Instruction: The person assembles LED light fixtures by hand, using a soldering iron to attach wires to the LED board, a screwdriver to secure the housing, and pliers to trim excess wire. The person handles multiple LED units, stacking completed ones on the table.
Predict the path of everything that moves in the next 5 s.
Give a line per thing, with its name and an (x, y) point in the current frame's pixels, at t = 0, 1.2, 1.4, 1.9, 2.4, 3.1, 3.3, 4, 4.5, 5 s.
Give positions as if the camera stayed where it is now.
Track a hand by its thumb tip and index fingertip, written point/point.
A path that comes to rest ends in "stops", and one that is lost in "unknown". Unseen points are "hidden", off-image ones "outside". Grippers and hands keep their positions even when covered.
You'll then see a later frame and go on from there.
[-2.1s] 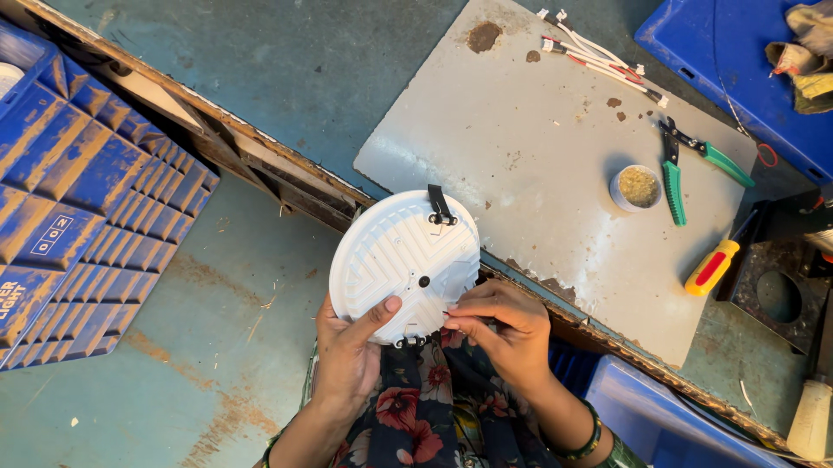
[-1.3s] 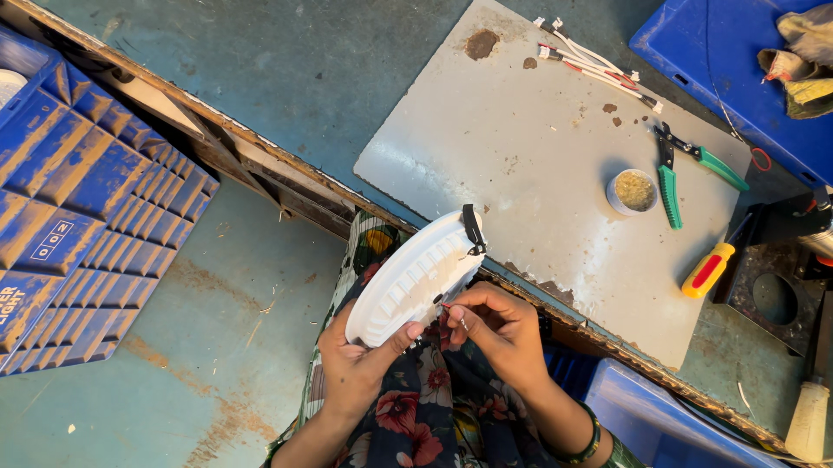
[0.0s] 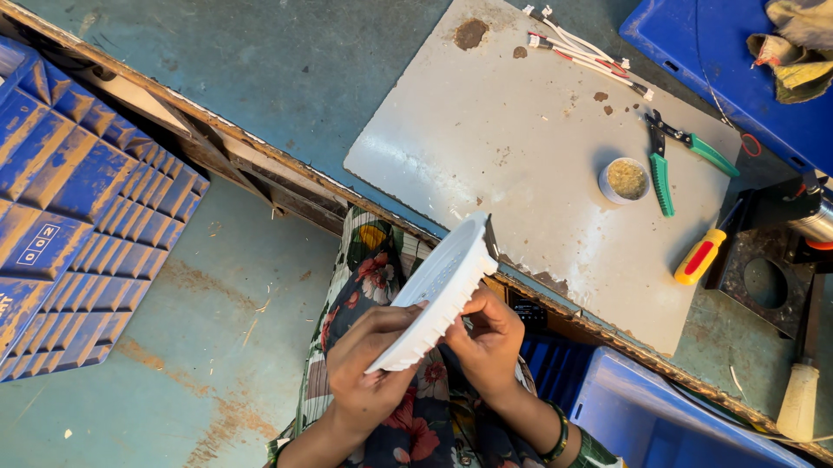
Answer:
round white LED light fixture: (435, 292) (469, 315) (466, 309) (461, 307) (433, 332) (456, 285) (472, 206) (472, 182) (482, 158) (480, 170)
short lead wire with white connector: hidden hidden hidden (456, 299) (420, 326) (455, 275) (477, 200) (479, 178) (483, 155) (480, 161)
left hand: (430, 347)/(414, 330) (466, 375)/(470, 366) (465, 366)/(468, 359) (459, 362)/(460, 354) (435, 394)/(438, 377) (454, 336)/(454, 334) (461, 261)/(471, 256) (429, 229)/(471, 218) (449, 222)/(462, 168) (475, 166)/(469, 155)
right hand: (449, 317)/(457, 316) (456, 345)/(444, 320) (454, 338)/(443, 312) (488, 325)/(485, 292) (454, 369)/(442, 348) (443, 326)/(448, 285) (499, 288)/(502, 271) (488, 277)/(495, 269) (516, 327)/(511, 312) (503, 254)/(519, 221)

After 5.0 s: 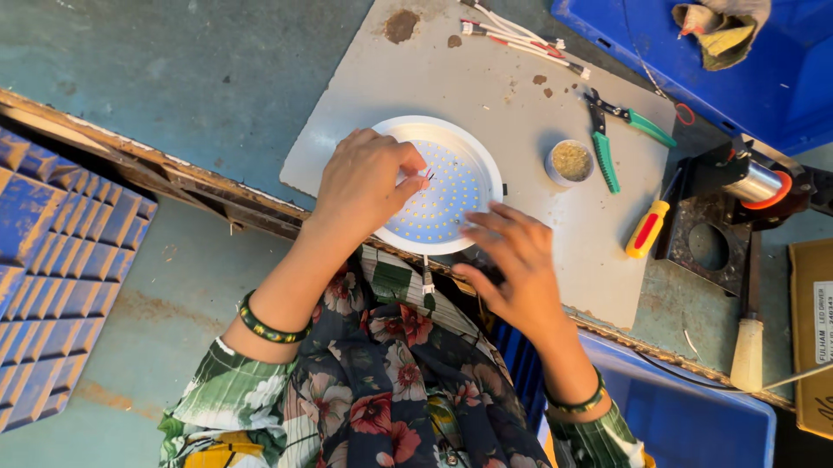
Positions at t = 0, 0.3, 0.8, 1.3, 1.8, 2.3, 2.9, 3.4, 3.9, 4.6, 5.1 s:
round white LED light fixture: (428, 185) (431, 200) (431, 202) (418, 203) (414, 200) (415, 200) (414, 198) (424, 199) (419, 199) (410, 198) (424, 194)
short lead wire with white connector: (427, 175) (434, 194) (431, 202) (426, 199) (416, 196) (415, 197) (416, 199) (427, 194) (424, 196) (429, 192) (432, 189)
left hand: (423, 182)/(415, 171) (427, 200)/(429, 191) (422, 208)/(418, 201) (429, 201)/(415, 194) (412, 207)/(402, 199) (412, 203)/(400, 201) (414, 208)/(404, 203) (421, 202)/(417, 196) (419, 198)/(417, 196) (412, 201)/(412, 198) (426, 195)/(422, 193)
right hand: (460, 269)/(471, 236) (441, 285)/(442, 262) (440, 285)/(443, 266) (425, 289)/(429, 270) (425, 284)/(428, 267) (411, 289)/(415, 268) (407, 287)/(410, 266) (413, 282)/(419, 265) (412, 286)/(416, 265) outside outside

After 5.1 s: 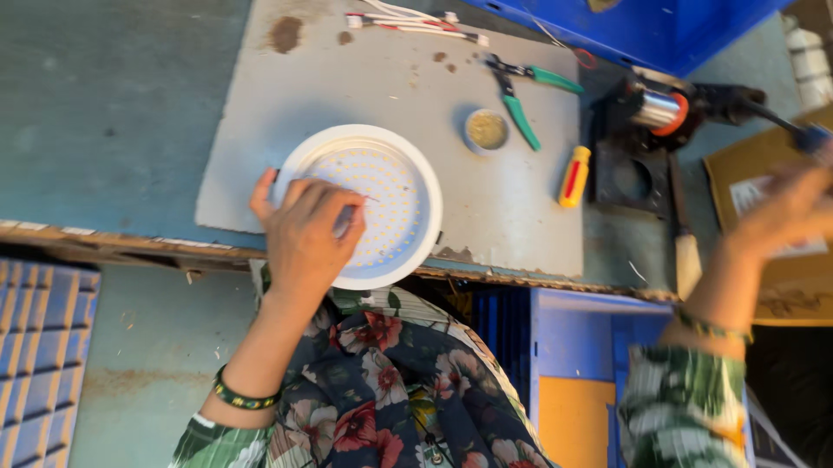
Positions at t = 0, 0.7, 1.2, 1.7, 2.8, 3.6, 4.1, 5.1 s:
round white LED light fixture: (358, 205) (380, 194) (378, 194) (380, 190) (382, 188) (378, 187) (372, 190) (354, 188)
blue soldering iron: (815, 139) (390, 105) (373, 99) (361, 96) (359, 94) (358, 121) (462, 10) (546, 63)
left hand: (360, 206)/(355, 205) (370, 197)/(368, 197) (371, 208)/(367, 198) (374, 207)/(369, 194) (377, 202)/(368, 193) (374, 203)/(365, 188) (362, 208)/(363, 193) (385, 263)/(370, 240)
right hand: (813, 154)/(789, 165) (578, 156)/(579, 111) (516, 184)/(501, 153) (500, 196)/(490, 163) (499, 192)/(490, 160) (475, 217)/(480, 177) (624, 91)/(599, 66) (589, 59)/(550, 52)

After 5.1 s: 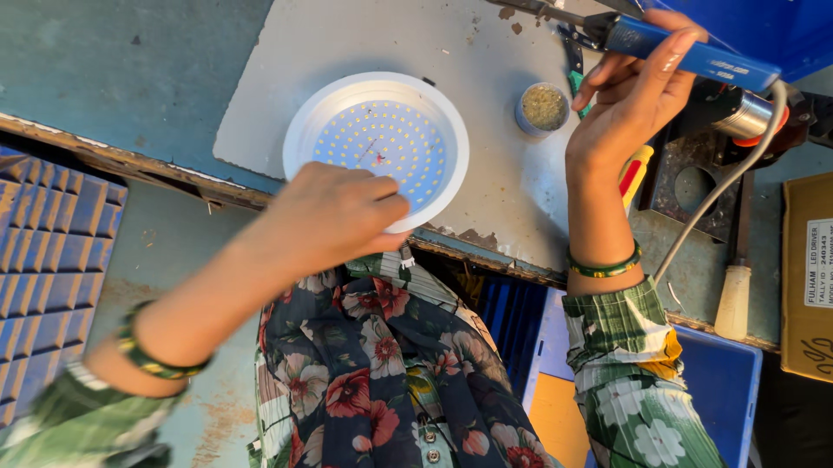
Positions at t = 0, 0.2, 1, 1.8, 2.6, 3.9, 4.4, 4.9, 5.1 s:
round white LED light fixture: (376, 156) (394, 137) (421, 133) (435, 143) (440, 152) (463, 138) (483, 130) (476, 135) (469, 138)
blue soldering iron: (657, 45) (635, 52) (619, 64) (646, 60) (659, 57) (690, 125) (680, 131) (671, 136) (667, 138)
short lead wire with white connector: (380, 159) (397, 144) (420, 137) (431, 148) (441, 151) hidden hidden hidden (470, 147)
left hand: (397, 245)/(384, 217) (459, 213)/(435, 194) (424, 152)/(400, 140) (429, 154)/(419, 145) (445, 156)/(437, 148) (464, 144)/(462, 141) (472, 130)/(472, 118) (466, 144)/(460, 137) (458, 146)/(453, 144)
right hand: (690, 47)/(641, 31) (659, 51)/(618, 39) (638, 58)/(605, 52) (659, 69)/(626, 55) (706, 82)/(659, 66) (750, 134)/(715, 118) unknown

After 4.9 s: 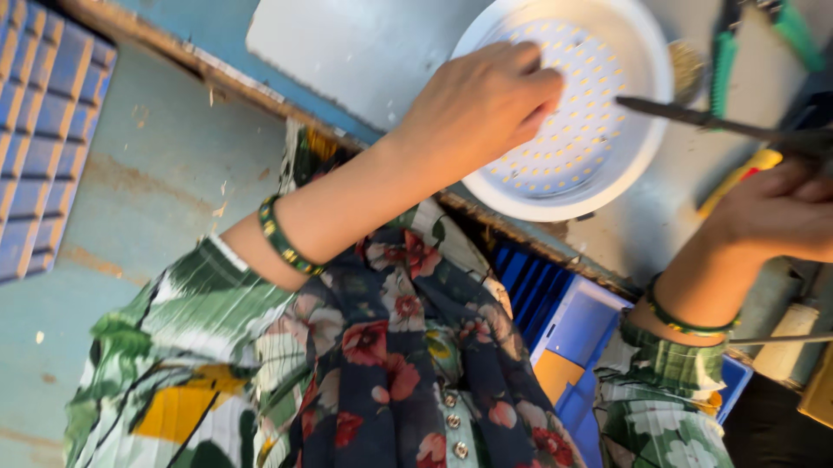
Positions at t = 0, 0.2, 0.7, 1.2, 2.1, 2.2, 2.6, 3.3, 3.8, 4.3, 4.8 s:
round white LED light fixture: (560, 101) (551, 104) (550, 108) (548, 108) (550, 108) (549, 107) (549, 108) (543, 105) (509, 121) (521, 144) (521, 144)
blue soldering iron: (807, 161) (800, 162) (779, 173) (757, 167) (729, 209) (732, 198) (744, 173) (794, 237) outside outside outside
short lead wire with white connector: hidden (546, 116) (543, 118) hidden hidden hidden hidden hidden (507, 127) (507, 141) (507, 141)
left hand: (542, 109)/(539, 99) (533, 110)/(530, 108) (528, 118)/(537, 101) (527, 126)/(546, 104) (538, 120)/(547, 106) (536, 121)/(546, 105) (540, 121)/(548, 108) (527, 116)/(539, 103) (497, 141)/(497, 123) (429, 90)/(435, 67) (397, 74)/(390, 44)

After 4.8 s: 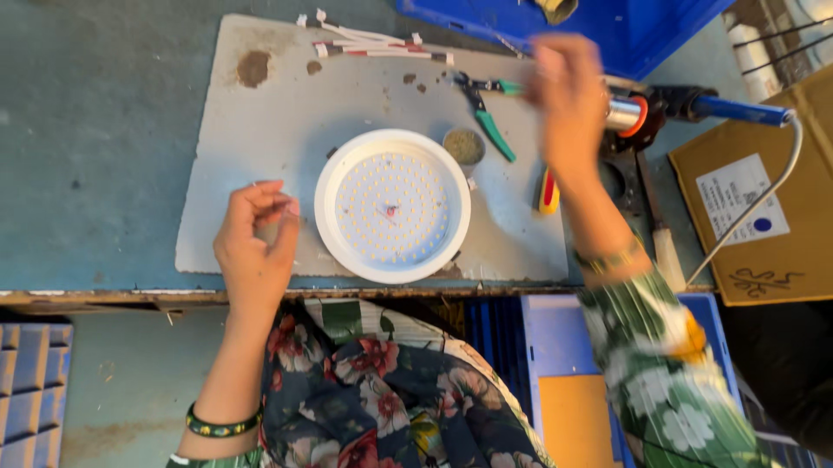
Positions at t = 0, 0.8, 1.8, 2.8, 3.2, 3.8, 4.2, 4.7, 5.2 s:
yellowish-grey rag: (556, 9) outside (321, 368) (345, 335) (357, 329) (357, 345) (339, 346) (261, 369) (281, 348)
left hand: (292, 206)/(278, 190) (293, 208)/(273, 195) (380, 400)/(355, 368) (381, 380)/(370, 346) (320, 363)/(330, 337) (340, 356)/(329, 312) (348, 361)/(316, 314) (247, 382)/(263, 359) (302, 353)/(284, 327)
right hand: (542, 61)/(542, 55) outside (329, 324)/(320, 325) (348, 338)/(333, 332) (359, 312)/(334, 313) (350, 332)/(331, 325) (344, 331)/(336, 314) outside/(263, 375) (365, 317)/(339, 313)

